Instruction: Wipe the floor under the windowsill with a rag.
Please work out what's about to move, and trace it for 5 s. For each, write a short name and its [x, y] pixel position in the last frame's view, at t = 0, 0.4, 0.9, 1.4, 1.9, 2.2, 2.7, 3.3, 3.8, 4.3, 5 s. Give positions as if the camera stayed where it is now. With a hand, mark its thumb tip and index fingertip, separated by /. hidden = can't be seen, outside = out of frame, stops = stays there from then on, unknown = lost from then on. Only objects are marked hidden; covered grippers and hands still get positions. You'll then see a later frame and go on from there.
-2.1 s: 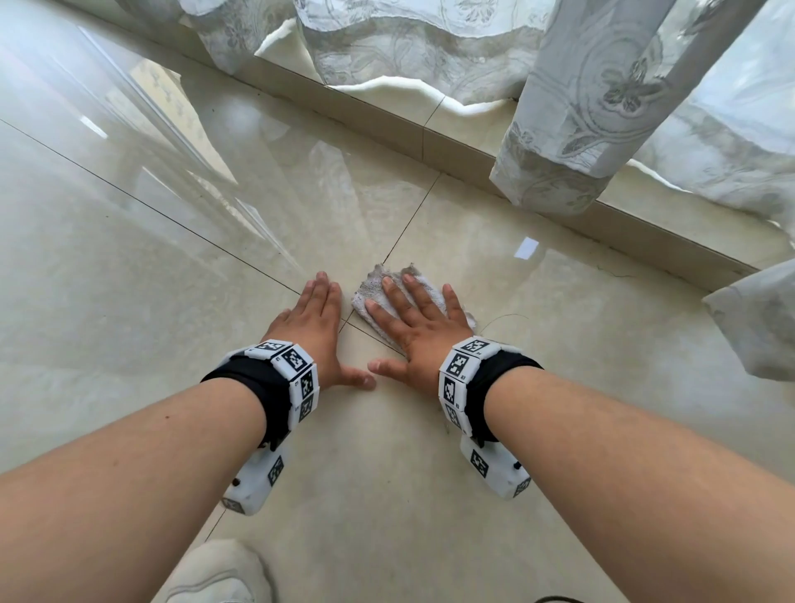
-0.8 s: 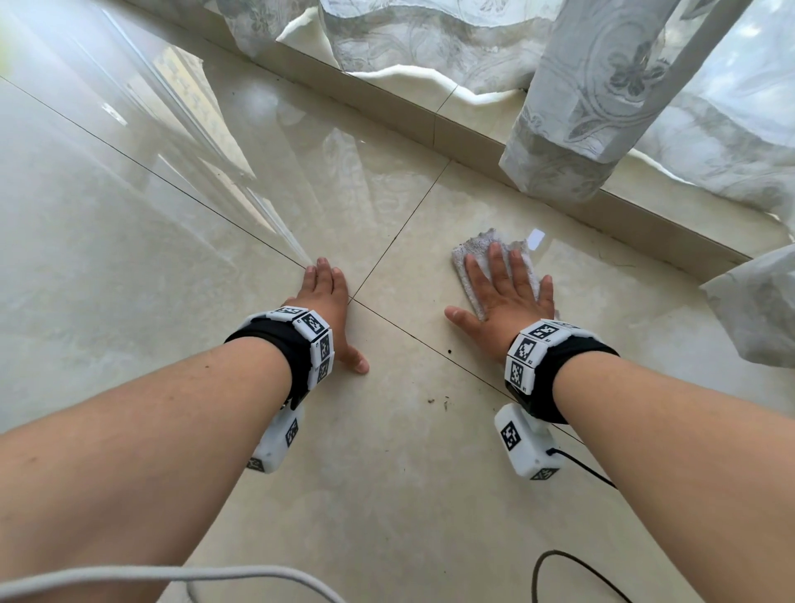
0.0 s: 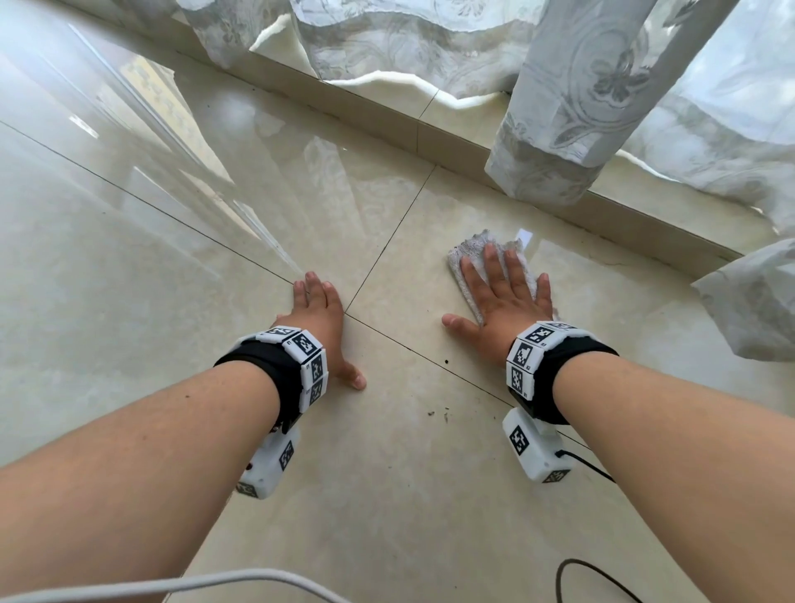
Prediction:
small gray rag: [493, 274] [476, 306] [464, 312] [465, 321] [506, 301] [484, 296] [445, 320] [460, 322] [479, 325] [466, 327] [440, 353]
left hand: [360, 383]/[321, 278] [369, 379]/[326, 276] [394, 347]/[353, 261] [426, 365]/[408, 263] [422, 375]/[374, 267] [395, 385]/[336, 284] [378, 392]/[315, 300] [367, 391]/[310, 296] [363, 392]/[313, 304] [381, 402]/[328, 314] [388, 412]/[359, 317]
right hand: [443, 317]/[464, 257] [418, 353]/[447, 287] [417, 370]/[437, 299] [415, 375]/[428, 306] [450, 352]/[478, 284] [431, 347]/[455, 276] [385, 379]/[404, 305] [414, 375]/[427, 309] [431, 374]/[449, 311] [411, 383]/[430, 312] [402, 413]/[407, 343]

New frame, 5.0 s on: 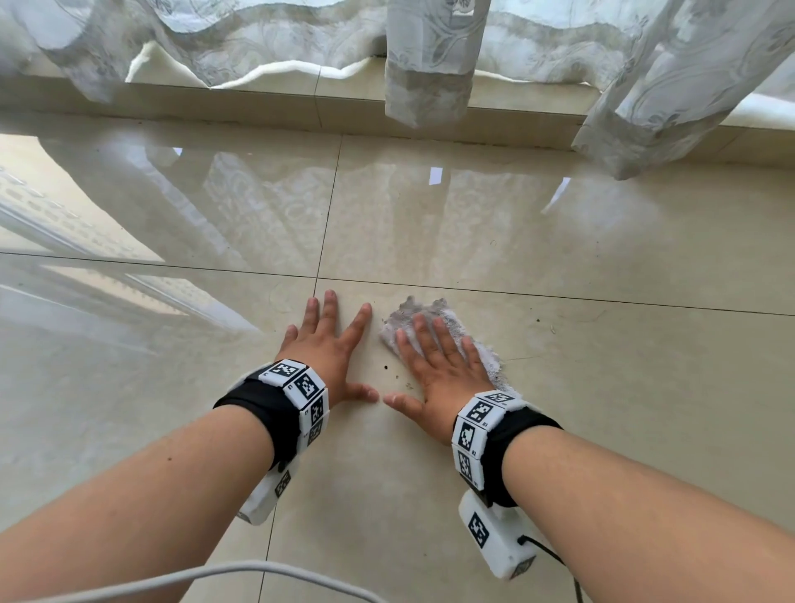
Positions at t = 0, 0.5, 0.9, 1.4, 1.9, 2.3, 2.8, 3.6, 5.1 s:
small gray rag: [435, 339] [536, 315] [522, 315] [399, 330] [353, 359] [435, 317] [473, 325] [417, 321] [441, 328]
left hand: [379, 391]/[363, 299] [379, 392]/[366, 299] [362, 399]/[347, 306] [345, 399]/[328, 308] [320, 399]/[304, 311] [313, 404]/[292, 315] [329, 434]/[297, 338] [376, 469]/[332, 357] [418, 407]/[377, 304]
right hand: [391, 392]/[405, 327] [468, 345]/[508, 292] [447, 343]/[494, 291] [346, 387]/[360, 319] [308, 420]/[303, 359] [387, 356]/[409, 300] [409, 364]/[446, 304] [364, 383]/[381, 308] [415, 383]/[399, 324]

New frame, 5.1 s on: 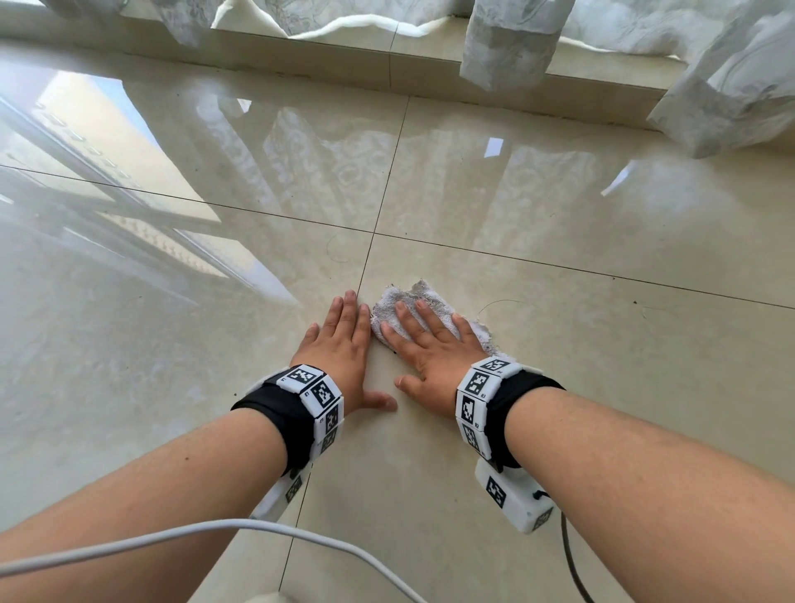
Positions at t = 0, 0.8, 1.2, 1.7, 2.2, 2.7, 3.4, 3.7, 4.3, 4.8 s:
small gray rag: [422, 320] [453, 327] [496, 318] [510, 326] [472, 341] [578, 324] [547, 344] [521, 347] [605, 322] [657, 325]
left hand: [400, 396]/[362, 297] [415, 399]/[388, 293] [409, 414]/[389, 302] [407, 424]/[386, 311] [428, 424]/[411, 310] [447, 428]/[435, 311] [454, 421]/[443, 306] [458, 412]/[444, 300] [492, 379]/[471, 278] [514, 383]/[505, 278]
right hand: [396, 373]/[382, 316] [415, 366]/[422, 310] [447, 351]/[466, 298] [445, 366]/[480, 308] [433, 391]/[436, 328] [518, 350]/[555, 301] [479, 390]/[517, 323] [474, 397]/[491, 332] [540, 346]/[584, 296] [577, 334]/[639, 295]

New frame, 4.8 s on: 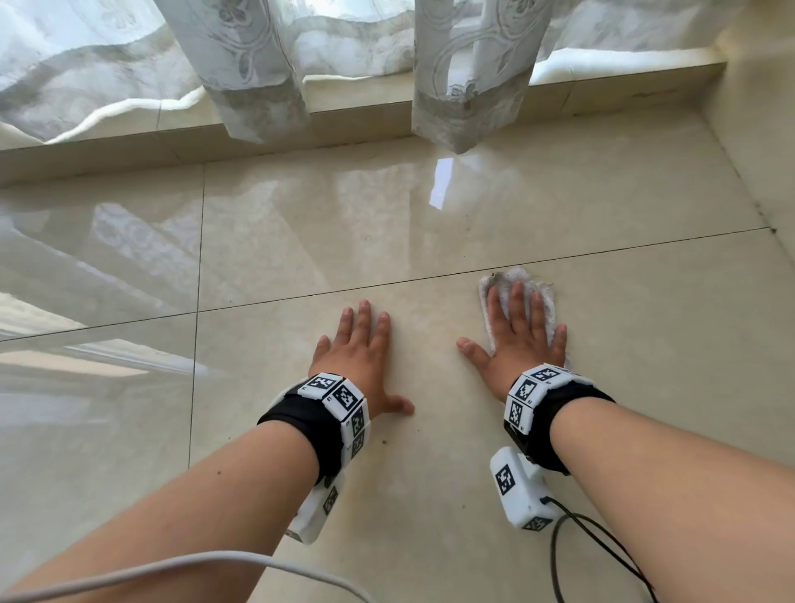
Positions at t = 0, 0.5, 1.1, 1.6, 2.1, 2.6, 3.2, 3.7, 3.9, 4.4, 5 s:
small gray rag: [520, 310] [470, 330] [419, 328] [451, 291] [521, 285] [419, 314] [396, 299] [422, 267] [463, 255] [526, 264] [429, 305]
left hand: [414, 402]/[381, 304] [408, 402]/[377, 309] [394, 403]/[359, 311] [385, 412]/[347, 317] [391, 405]/[351, 314] [387, 407]/[346, 315] [380, 425]/[351, 325] [391, 428]/[366, 320] [394, 428]/[369, 319] [401, 431]/[380, 320] [414, 462]/[407, 348]
right hand: [459, 337]/[499, 286] [408, 380]/[434, 315] [374, 373]/[381, 318] [402, 318]/[426, 271] [457, 299]/[498, 265] [382, 359]/[386, 302] [365, 338]/[361, 290] [385, 296]/[400, 251] [420, 278]/[443, 235] [460, 278]/[504, 242] [389, 346]/[395, 296]

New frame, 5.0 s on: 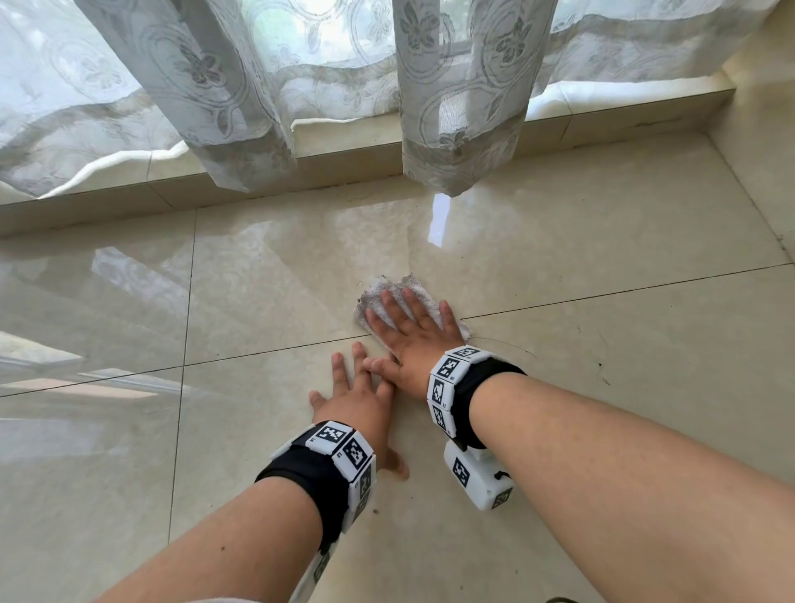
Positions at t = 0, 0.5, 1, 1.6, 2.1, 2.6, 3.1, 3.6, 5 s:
small gray rag: [404, 312] [473, 305] [599, 329] [529, 374] [510, 356] [555, 346] [592, 354] [605, 351] [560, 359]
left hand: [402, 469]/[386, 357] [413, 496]/[402, 370] [433, 493]/[426, 369] [445, 477]/[443, 363] [441, 425]/[439, 319] [452, 405]/[446, 301] [502, 400]/[502, 300] [484, 386]/[483, 284] [456, 409]/[437, 304]
right hand: [368, 356]/[369, 305] [427, 329]/[453, 281] [530, 331]/[576, 303] [473, 407]/[506, 350] [457, 389]/[482, 334] [502, 369]/[530, 320] [534, 369]/[569, 326] [541, 356]/[586, 321] [506, 379]/[538, 332]

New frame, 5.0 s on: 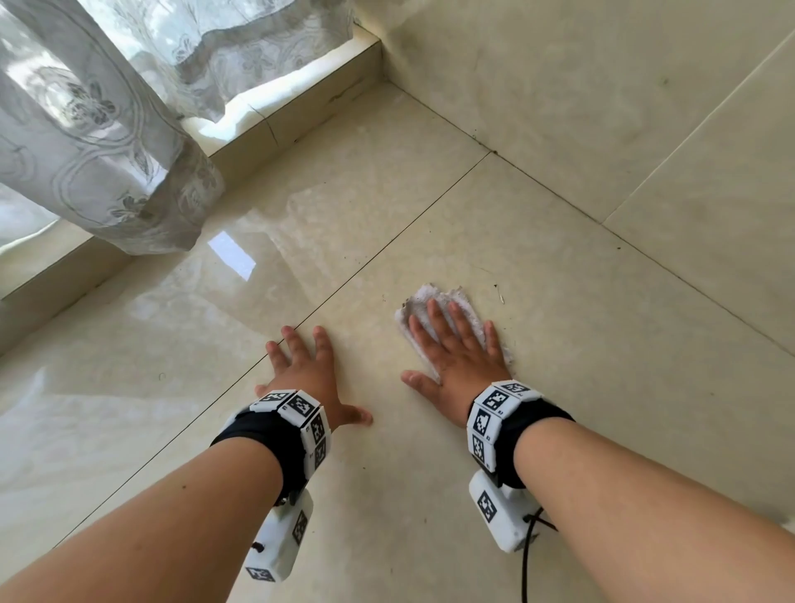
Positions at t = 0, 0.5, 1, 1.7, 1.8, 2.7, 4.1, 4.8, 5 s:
small gray rag: [445, 327] [504, 299] [506, 290] [374, 331] [372, 330] [477, 288] [438, 234] [527, 246] [479, 262]
left hand: [372, 422]/[315, 324] [381, 413]/[325, 317] [373, 407]/[315, 313] [354, 397]/[300, 311] [354, 398]/[299, 311] [357, 400]/[301, 306] [405, 395]/[356, 292] [410, 403]/[361, 301] [409, 409]/[360, 306]
right hand: [405, 370]/[415, 311] [457, 327]/[481, 278] [442, 317]/[482, 268] [345, 384]/[339, 326] [344, 385]/[336, 328] [419, 320]/[447, 268] [434, 258]/[418, 217] [506, 264]/[502, 218] [460, 288]/[452, 238]

